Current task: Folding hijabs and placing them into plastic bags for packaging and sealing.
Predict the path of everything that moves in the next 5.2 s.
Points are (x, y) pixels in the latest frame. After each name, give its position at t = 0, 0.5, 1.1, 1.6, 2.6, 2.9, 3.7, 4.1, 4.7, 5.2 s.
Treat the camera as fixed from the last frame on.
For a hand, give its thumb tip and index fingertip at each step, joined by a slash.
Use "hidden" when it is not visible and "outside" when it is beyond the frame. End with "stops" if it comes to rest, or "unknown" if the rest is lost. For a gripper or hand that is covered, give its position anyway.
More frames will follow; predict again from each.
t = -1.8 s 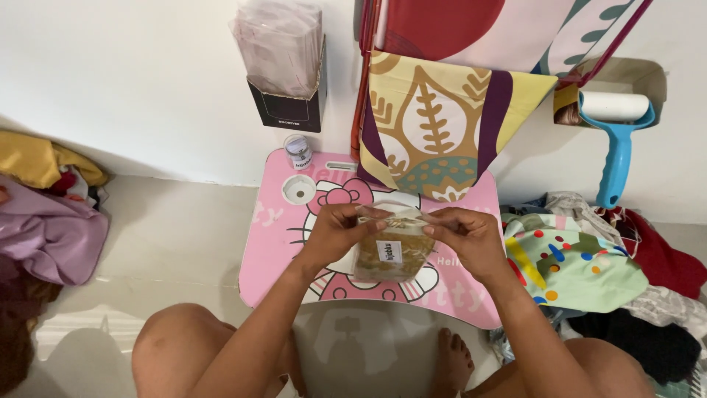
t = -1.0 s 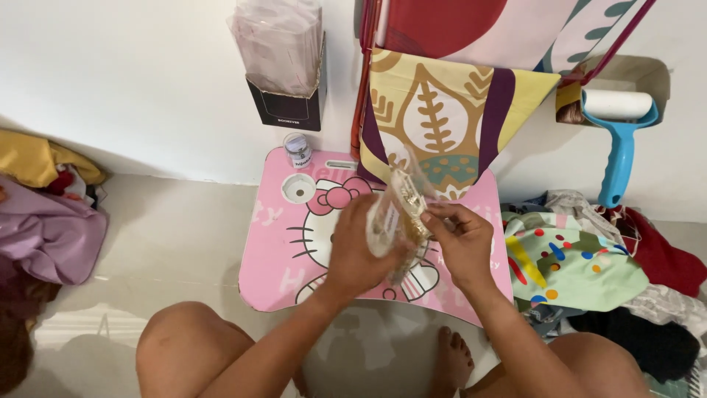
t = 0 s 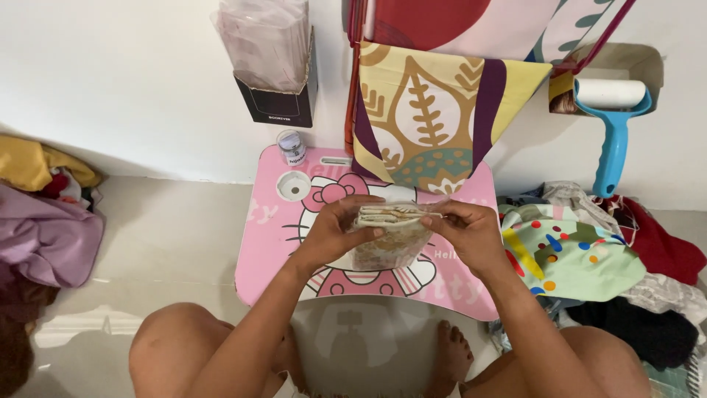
beige floral hijab in a clear plastic bag: (391, 235) (390, 231) (397, 194) (373, 244) (374, 247) (375, 245) (374, 240) (373, 238) (374, 260) (361, 264)
left hand: (381, 234)/(382, 205) (378, 234)/(376, 200) (379, 200)/(379, 185) (351, 290)/(356, 287) (347, 299)/(344, 296) (344, 292)/(346, 287) (332, 273)/(347, 272) (349, 279)/(349, 255) (358, 222)/(341, 231) (362, 206)/(353, 219)
right hand: (424, 221)/(425, 213) (424, 221)/(428, 209) (425, 198)/(428, 192) (404, 296)/(402, 300) (405, 294)/(399, 293) (408, 295)/(408, 280) (415, 277)/(409, 277) (398, 286)/(400, 263) (419, 229)/(417, 226) (406, 228)/(407, 223)

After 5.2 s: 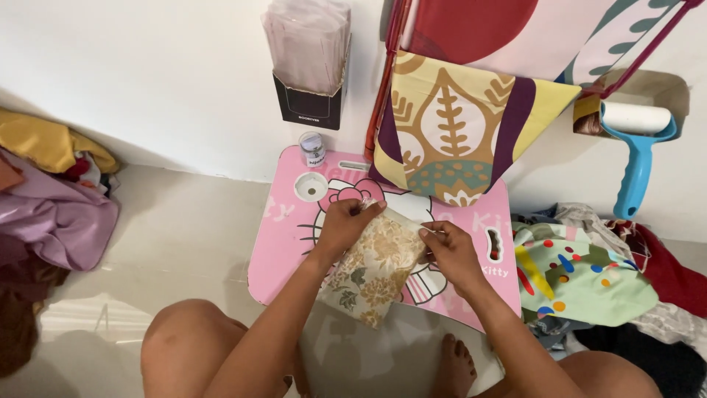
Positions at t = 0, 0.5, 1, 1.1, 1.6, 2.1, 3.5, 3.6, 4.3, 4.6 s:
beige floral hijab in a clear plastic bag: (376, 265) (392, 244) (383, 267) (385, 266) (419, 212) (408, 237) (396, 223) (397, 224) (399, 205) (387, 246)
left hand: (380, 208)/(370, 220) (410, 219)/(389, 216) (400, 208)/(381, 221) (400, 208)/(381, 218) (407, 242)/(403, 206) (407, 223)/(404, 202) (377, 218)/(380, 200) (377, 215)/(380, 201) (367, 224)/(373, 215) (355, 284)/(358, 286)
right hand: (423, 233)/(423, 228) (427, 230)/(423, 206) (421, 234)/(416, 224) (422, 233)/(417, 225) (432, 227)/(432, 208) (443, 213)/(450, 192) (430, 229)/(433, 213) (429, 226)/(429, 215) (422, 234)/(423, 236) (408, 297)/(406, 302)

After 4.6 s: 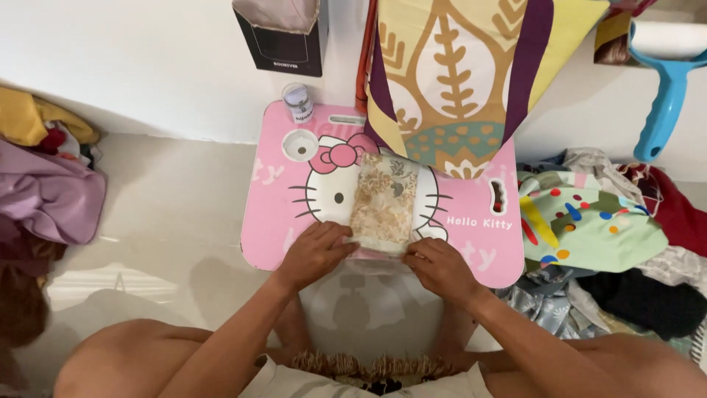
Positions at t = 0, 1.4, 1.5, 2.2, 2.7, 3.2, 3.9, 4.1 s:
beige floral hijab in a clear plastic bag: (383, 205) (381, 197) (380, 196) (393, 186) (391, 205) stops
left hand: (350, 245)/(353, 247) (342, 207)/(351, 203) (341, 202)/(353, 196) (363, 183)/(361, 176) (368, 167)/(355, 146) (374, 169)/(372, 158) (382, 180)/(378, 167) (382, 185)/(379, 170)
right hand: (406, 256)/(405, 260) (427, 219)/(409, 222) (427, 218)/(408, 220) (409, 208)/(418, 188) (418, 189)/(438, 149) (423, 187)/(430, 156) (422, 192)/(429, 162) (426, 186)/(432, 175)

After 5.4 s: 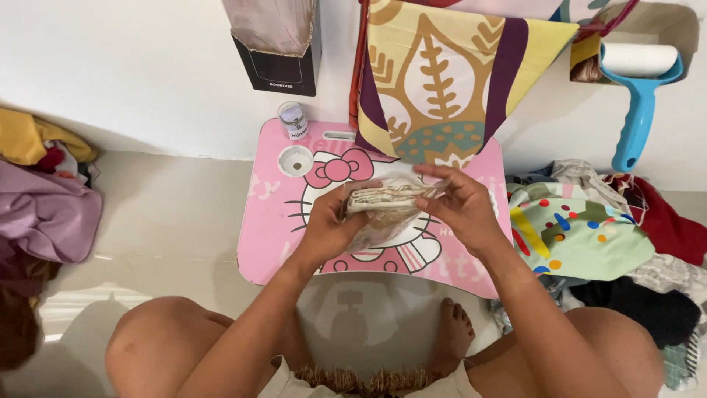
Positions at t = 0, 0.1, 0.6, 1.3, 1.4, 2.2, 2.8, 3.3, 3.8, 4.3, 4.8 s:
beige floral hijab in a clear plastic bag: (389, 210) (384, 220) (391, 220) (386, 200) (384, 209) (375, 222) (370, 222) (366, 223) (365, 220) (358, 215) (382, 229)
left hand: (373, 218)/(376, 189) (372, 213)/(374, 177) (367, 199)/(359, 179) (361, 226)/(366, 222) (357, 249)/(361, 247) (349, 267)/(349, 265) (345, 271)/(345, 263) (346, 268)/(346, 262) (348, 266)/(347, 262) (343, 216)/(339, 206) (357, 221)/(334, 207)
right hand: (411, 203)/(419, 166) (416, 198)/(418, 182) (420, 197)/(421, 186) (410, 229)/(412, 224) (408, 251)/(408, 247) (404, 268)/(405, 272) (400, 262)/(407, 271) (407, 262)/(414, 258) (359, 286)/(352, 264) (386, 243)/(383, 227) (424, 218)/(423, 216)

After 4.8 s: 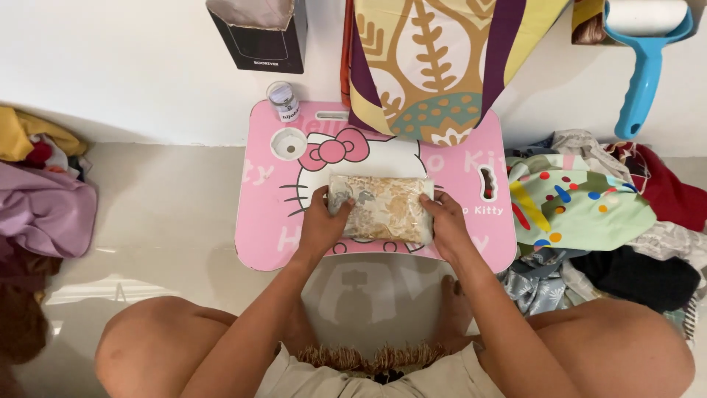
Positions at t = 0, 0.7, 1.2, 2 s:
left hand: (355, 201)/(331, 189) (351, 203)/(323, 181) (379, 204)/(383, 177) (379, 205)/(382, 178)
right hand: (423, 195)/(422, 193) (416, 202)/(430, 185) (384, 209)/(386, 181) (383, 210)/(386, 181)

